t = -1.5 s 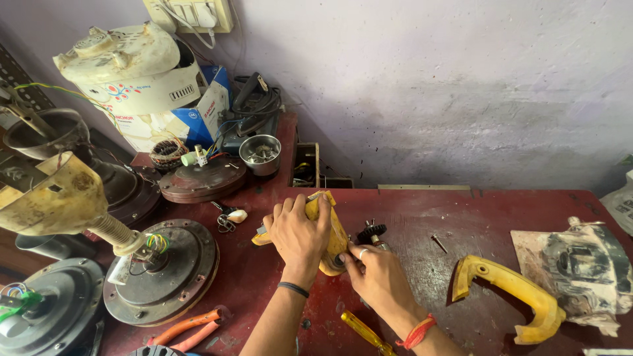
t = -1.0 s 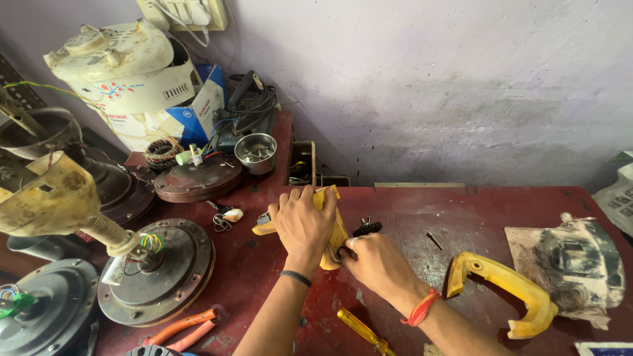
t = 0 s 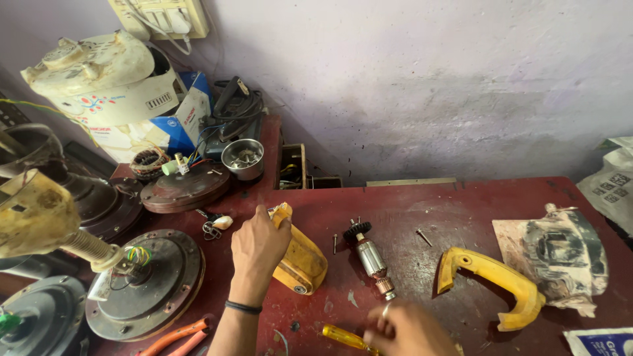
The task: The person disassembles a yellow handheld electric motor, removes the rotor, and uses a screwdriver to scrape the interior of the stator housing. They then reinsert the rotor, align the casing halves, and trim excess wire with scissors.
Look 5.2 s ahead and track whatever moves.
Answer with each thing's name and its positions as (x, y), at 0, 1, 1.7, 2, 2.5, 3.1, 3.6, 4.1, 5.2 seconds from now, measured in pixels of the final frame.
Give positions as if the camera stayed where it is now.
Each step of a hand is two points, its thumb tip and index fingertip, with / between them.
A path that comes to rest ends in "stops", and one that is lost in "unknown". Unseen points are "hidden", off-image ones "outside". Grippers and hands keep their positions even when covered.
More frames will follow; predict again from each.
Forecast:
yellow motor housing: (297, 257) (300, 256) (312, 245) (300, 254) (289, 241) (287, 243) (287, 244) (298, 241) (283, 210)
yellow screwdriver: (364, 344) (375, 354) (369, 355) (383, 332) (397, 273) (325, 232) (324, 227) (367, 291) (374, 326)
left hand: (289, 218)/(267, 220) (292, 214)/(272, 216) (308, 228)/(300, 220) (288, 224)/(290, 220) (281, 213)/(268, 204) (286, 215)/(278, 203) (286, 216)/(279, 204) (294, 214)/(278, 203) (265, 181)/(270, 194)
right hand: (369, 339)/(373, 325) (369, 282)/(372, 260) outside/(369, 344) (383, 349)/(387, 333) (398, 279)/(403, 265) (316, 232)/(326, 231) (314, 225)/(325, 229) (366, 273)/(374, 285) (379, 310)/(388, 320)

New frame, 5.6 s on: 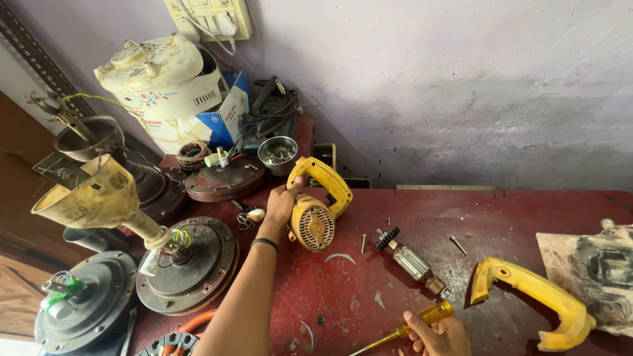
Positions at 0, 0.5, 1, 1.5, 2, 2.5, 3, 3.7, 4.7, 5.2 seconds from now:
yellow motor housing: (315, 208) (329, 221) (342, 236) (328, 231) (354, 246) (337, 225) (369, 241) (361, 245) stops
metal rotor with black fan: (411, 262) (411, 262) (411, 262) (411, 262) (411, 262) (411, 262) (411, 262) (411, 262) (411, 262) (435, 282)
yellow screwdriver: (404, 330) (403, 323) (387, 307) (391, 304) (390, 305) (390, 306) (390, 324) (371, 318) stops
left hand: (300, 178)/(302, 193) (316, 189)/(309, 207) (344, 206)/(319, 210) (327, 206)/(309, 205) (349, 228)/(333, 215) (352, 251)/(349, 228) (381, 298)/(382, 255) (353, 281)/(326, 234) (364, 278)/(335, 242) (362, 279)/(335, 242)
right hand: (409, 313)/(418, 324) (412, 300)/(413, 313) (400, 287)/(397, 297) (403, 285)/(401, 291) (401, 285)/(401, 294) (402, 287)/(400, 295) (393, 318)/(406, 333) (382, 225)/(398, 217) (384, 221)/(404, 218) (412, 262)/(417, 258)

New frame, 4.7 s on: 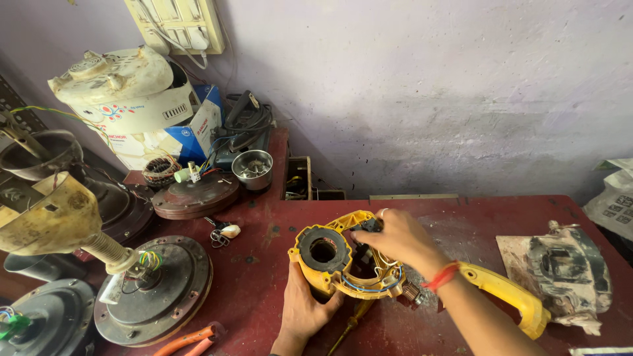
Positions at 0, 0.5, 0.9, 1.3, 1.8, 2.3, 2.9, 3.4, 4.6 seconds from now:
yellow motor housing: (341, 257) (341, 257) (341, 260) (336, 267) (332, 271) (332, 264) (332, 264) (333, 264) (339, 259)
metal rotor with black fan: (405, 288) (408, 288) (428, 230) (352, 240) (313, 256) (318, 254) (319, 251) (318, 252) (325, 261)
left hand: (341, 289)/(312, 253) (340, 289)/(312, 253) (338, 289)/(313, 255) (337, 287)/(311, 259) (340, 291)/(311, 259) (340, 290)/(310, 257) (338, 289)/(310, 257) (338, 291)/(310, 258) (315, 258)/(309, 227)
right hand: (359, 231)/(378, 228) (386, 270)/(391, 265) (424, 234)/(435, 232) (351, 218)/(354, 208) (312, 253)/(315, 235) (311, 256)/(317, 240) (313, 258)/(322, 240) (314, 258)/(323, 231) (327, 289)/(331, 210)

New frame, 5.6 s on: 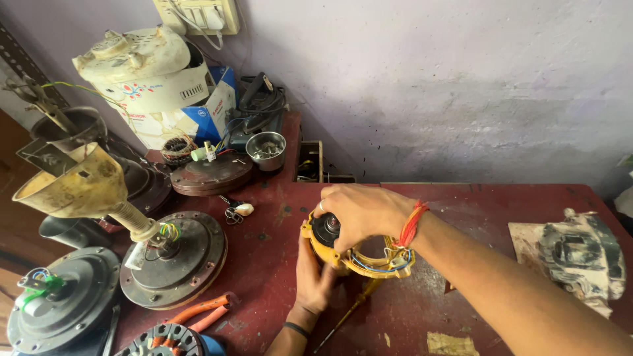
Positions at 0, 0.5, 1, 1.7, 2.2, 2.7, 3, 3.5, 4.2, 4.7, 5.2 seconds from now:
metal rotor with black fan: (329, 226) (326, 232) (330, 231) (328, 230) (325, 230) (324, 225) (325, 226) (336, 230) (337, 227) (330, 240) (328, 236)
left hand: (336, 261)/(306, 224) (354, 268)/(322, 233) (357, 267)/(323, 235) (358, 268)/(322, 234) (360, 269)/(324, 234) (360, 269)/(323, 232) (359, 268)/(323, 234) (361, 268)/(326, 234) (364, 264)/(335, 229) (310, 242)/(337, 240) (355, 273)/(326, 236)
right hand: (341, 253)/(319, 223) (329, 245)/(331, 226) (321, 243)/(346, 222) (324, 246)/(337, 220) (320, 243)/(344, 226) (313, 233)/(343, 230) (315, 232)/(345, 228) (415, 223)/(406, 225) (413, 277)/(408, 280) (411, 293)/(404, 281) (380, 301)/(375, 279)

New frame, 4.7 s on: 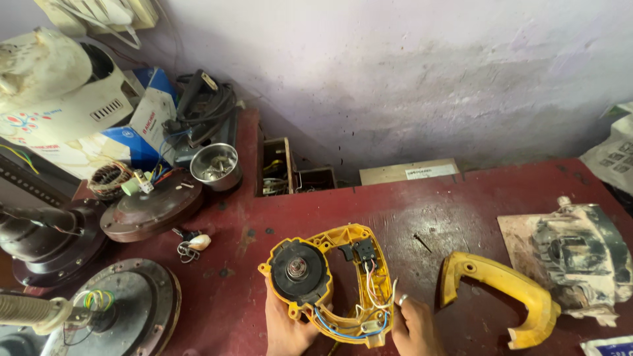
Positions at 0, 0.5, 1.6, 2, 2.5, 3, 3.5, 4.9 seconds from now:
yellow motor housing: (326, 281) (324, 274) (305, 300) (298, 297) (309, 276) (312, 283) (305, 280) (292, 287)
metal rotor with black fan: (298, 269) (296, 262) (280, 272) (272, 266) (281, 271) (281, 282) stops
yellow screwdriver: (333, 344) (333, 344) outside hidden hidden hidden hidden hidden
yellow handle cover half: (508, 283) (508, 283) (508, 283) (508, 283) (495, 287) (497, 269) (405, 232) (333, 238)
left hand: (273, 278)/(307, 265) (329, 303)/(294, 262) (257, 307)/(274, 302) (253, 306)/(273, 307) (315, 301)/(333, 306) (268, 297)/(277, 298) (262, 231)/(280, 240) (273, 223)/(283, 233)
right hand: (394, 308)/(386, 296) (360, 327)/(353, 303) outside/(392, 349) (440, 308)/(439, 285) (482, 302)/(477, 268) (491, 290)/(497, 250) (399, 259)/(417, 225) (324, 267)/(349, 220)

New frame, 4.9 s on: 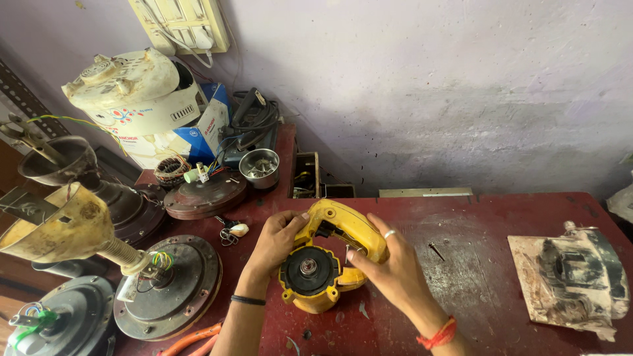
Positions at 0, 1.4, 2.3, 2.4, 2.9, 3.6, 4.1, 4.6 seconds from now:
metal rotor with black fan: (309, 269) (308, 269) (308, 268) (305, 266) (301, 270) (305, 272) (308, 273) (309, 282)
yellow handle cover half: (358, 229) (358, 235) (363, 239) (362, 240) (363, 245) (368, 249) (362, 242) (352, 236)
left hand: (306, 213)/(313, 224) (317, 215)/(320, 213) (329, 204)/(320, 227) (333, 207)/(328, 232) (341, 214)/(337, 226) (336, 235)/(341, 206) (312, 225)/(317, 219) (293, 252)/(301, 262)
right hand: (349, 254)/(372, 217) (363, 252)/(366, 237) (363, 262)/(357, 264) (380, 247)/(364, 261) (371, 267)/(362, 277) (376, 283)/(382, 261) (381, 265)/(382, 245) (354, 267)/(366, 274)

